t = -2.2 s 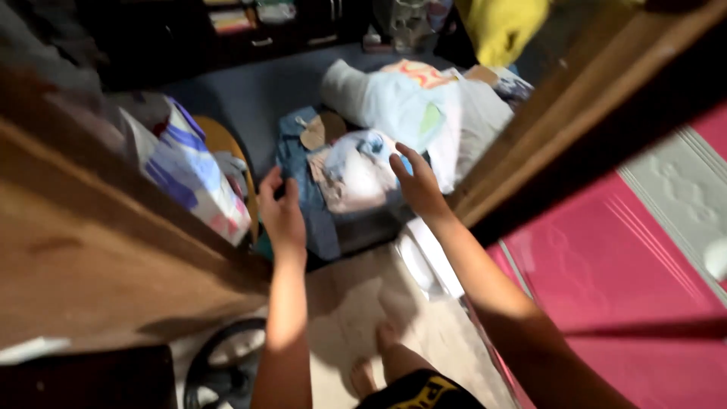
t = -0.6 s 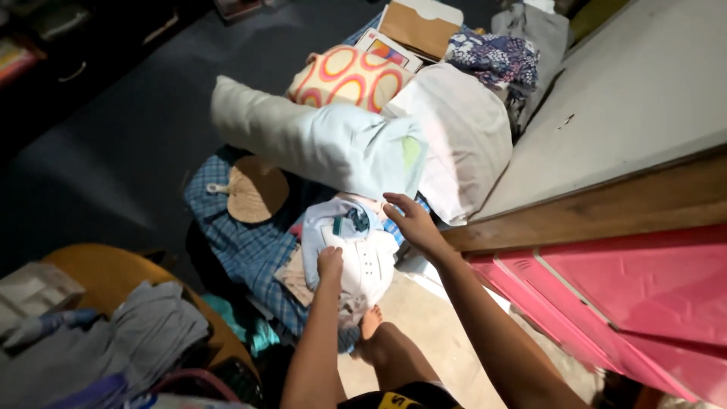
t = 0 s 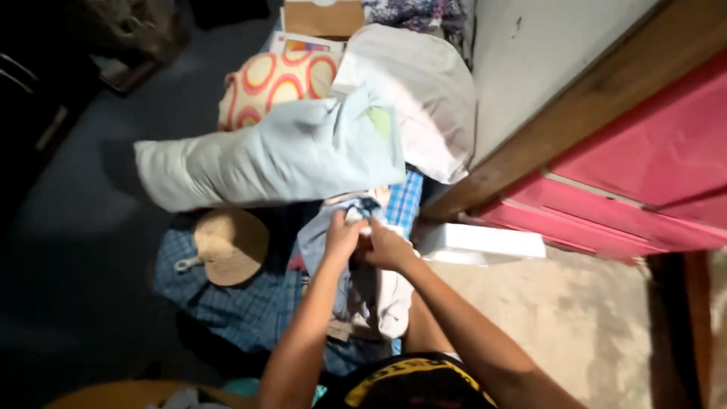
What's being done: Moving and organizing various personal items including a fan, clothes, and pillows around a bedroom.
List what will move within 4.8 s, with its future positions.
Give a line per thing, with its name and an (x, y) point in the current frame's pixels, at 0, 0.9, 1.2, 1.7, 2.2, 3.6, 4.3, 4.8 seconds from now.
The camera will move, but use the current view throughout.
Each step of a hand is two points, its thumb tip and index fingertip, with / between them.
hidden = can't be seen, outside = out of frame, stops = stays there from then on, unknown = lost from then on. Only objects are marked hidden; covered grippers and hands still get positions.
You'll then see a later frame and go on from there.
white shirt with pink print: (389, 290) (433, 201) (427, 230) (451, 220) (440, 229) (329, 284) (336, 272) (274, 250)
light blue shirt with teal trim: (324, 233) (333, 290) (326, 284) (275, 377) (292, 294) hidden (252, 381) (252, 381)
left hand: (363, 224)/(355, 220) (295, 260)/(288, 254) (314, 235)/(309, 226) (357, 242)/(357, 219) (239, 243)/(239, 235) (316, 277)/(304, 258) (335, 242)/(339, 221) (290, 207)/(272, 108)
right hand: (366, 257)/(371, 225) (478, 181)/(469, 174) (481, 182)/(475, 173) (502, 175)/(492, 167) (491, 178)/(482, 172) (336, 295)/(356, 270) (385, 233)/(384, 218) (442, 184)/(453, 129)

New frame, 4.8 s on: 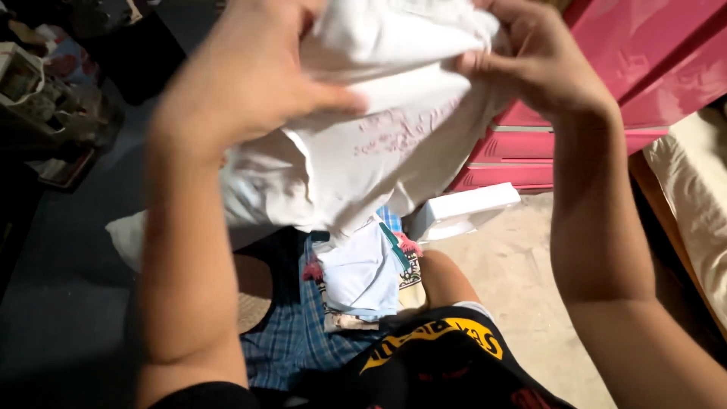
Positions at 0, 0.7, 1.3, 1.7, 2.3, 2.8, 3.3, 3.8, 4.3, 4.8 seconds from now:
white shirt with pink print: (369, 119) (399, 245) (357, 242) (358, 234) (361, 275) (358, 263) (450, 224) (367, 267) (404, 179) (439, 169)
light blue shirt with teal trim: (361, 270) (361, 270) (361, 270) (361, 270) (361, 270) (361, 270) (377, 257) (357, 260) (380, 146) (402, 175)
peach garment: (346, 323) (346, 323) (346, 323) (346, 323) (346, 323) (346, 323) (346, 323) (346, 323) (346, 323) (358, 256)
left hand: (358, 103)/(324, 27) (324, 303)/(353, 261) (367, 305)/(366, 264) (346, 273)/(344, 275) (330, 264)/(329, 256) (317, 261)/(314, 268) (345, 269)/(325, 270) (345, 261)/(338, 259) (368, 185)/(364, 176) (339, 267)/(323, 260)
right hand: (464, 52)/(456, 15) (512, 249)/(473, 228) (392, 285)/(387, 247) (380, 292)/(364, 261) (388, 264)/(380, 252) (360, 297)/(340, 274) (443, 195)/(440, 208) (357, 250)/(356, 249) (426, 175)/(397, 186) (462, 159)/(438, 160)

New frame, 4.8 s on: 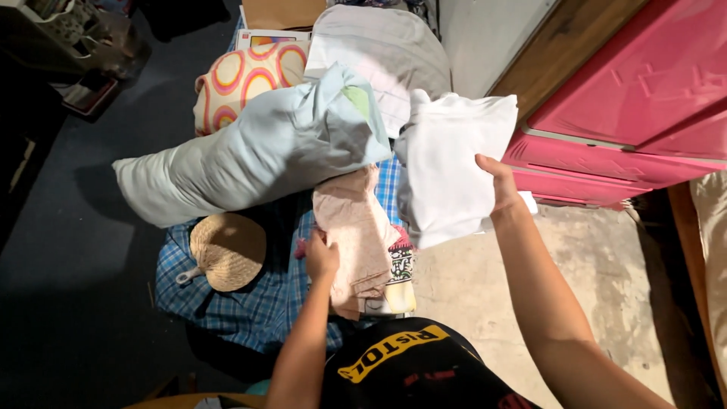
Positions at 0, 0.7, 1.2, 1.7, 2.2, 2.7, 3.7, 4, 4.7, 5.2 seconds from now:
white shirt with pink print: (454, 165) (448, 181) (443, 187) (417, 203) (470, 172) (432, 186) (406, 247) (406, 223) (346, 262) (361, 281)
light blue shirt with teal trim: (402, 170) hidden hidden hidden hidden hidden (390, 225) (380, 217) hidden hidden
peach garment: (352, 239) (336, 234) (308, 244) (298, 247) (364, 236) (361, 255) (378, 205) (374, 190) (410, 272) (427, 311)
left hand: (334, 243)/(319, 234) (364, 230)/(348, 209) (274, 228)/(286, 214) (269, 258)/(279, 224) (323, 252)/(325, 200) (367, 260)/(365, 232) (397, 262)/(376, 227) (391, 253)/(362, 215) (306, 290)/(312, 305) (320, 291)/(326, 296)
right hand: (481, 159)/(455, 155) (476, 170)/(457, 168) (468, 178)/(447, 177) (440, 191)/(420, 189) (495, 166)/(473, 158) (453, 168)/(431, 173) (411, 237)/(394, 241) (404, 223)/(390, 221) (355, 245)/(362, 213) (382, 267)/(381, 270)

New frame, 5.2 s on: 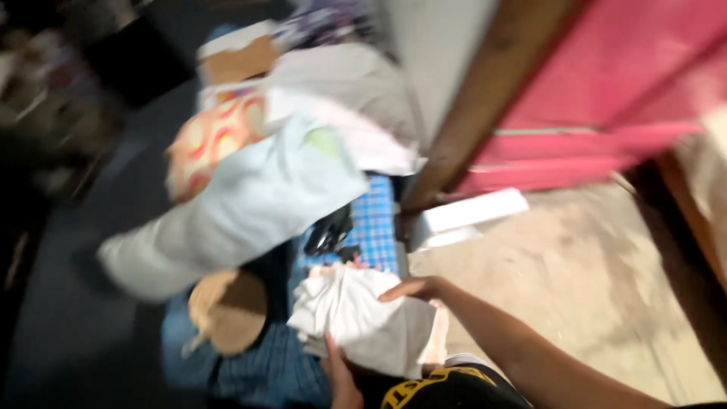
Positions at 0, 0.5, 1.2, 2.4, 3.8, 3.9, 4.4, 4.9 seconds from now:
white shirt with pink print: (363, 318) (448, 217) outside outside outside outside outside hidden
peach garment: (436, 335) (469, 309) outside outside outside outside hidden hidden
left hand: (326, 336)/(333, 338) (389, 213)/(396, 206) outside outside outside outside outside outside
right hand: (381, 301)/(383, 301) (496, 231)/(472, 233) outside outside outside outside outside outside

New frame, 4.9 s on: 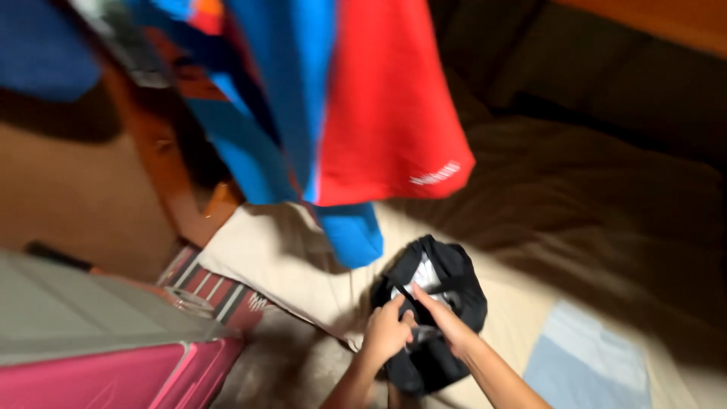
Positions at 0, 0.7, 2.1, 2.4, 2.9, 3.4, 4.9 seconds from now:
black bag of clothes: (429, 312) (248, 290) (217, 239) stops
left hand: (412, 311)/(411, 306) (239, 206)/(246, 213) outside outside outside outside unknown
right hand: (416, 287)/(401, 309) (262, 202)/(248, 218) outside outside outside outside outside

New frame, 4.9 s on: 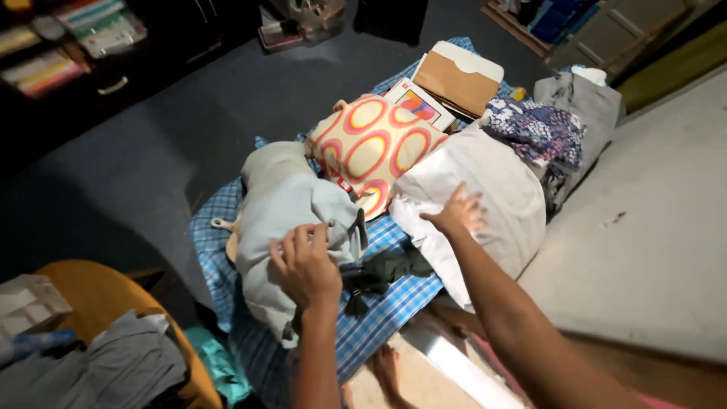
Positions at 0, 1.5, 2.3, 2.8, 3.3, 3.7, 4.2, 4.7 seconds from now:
long pale blue pillow: (293, 227) hidden outside hidden hidden hidden outside outside
white pillow: (477, 210) outside outside outside outside outside outside outside
right hand: (419, 219)/(464, 181) outside outside outside outside unknown

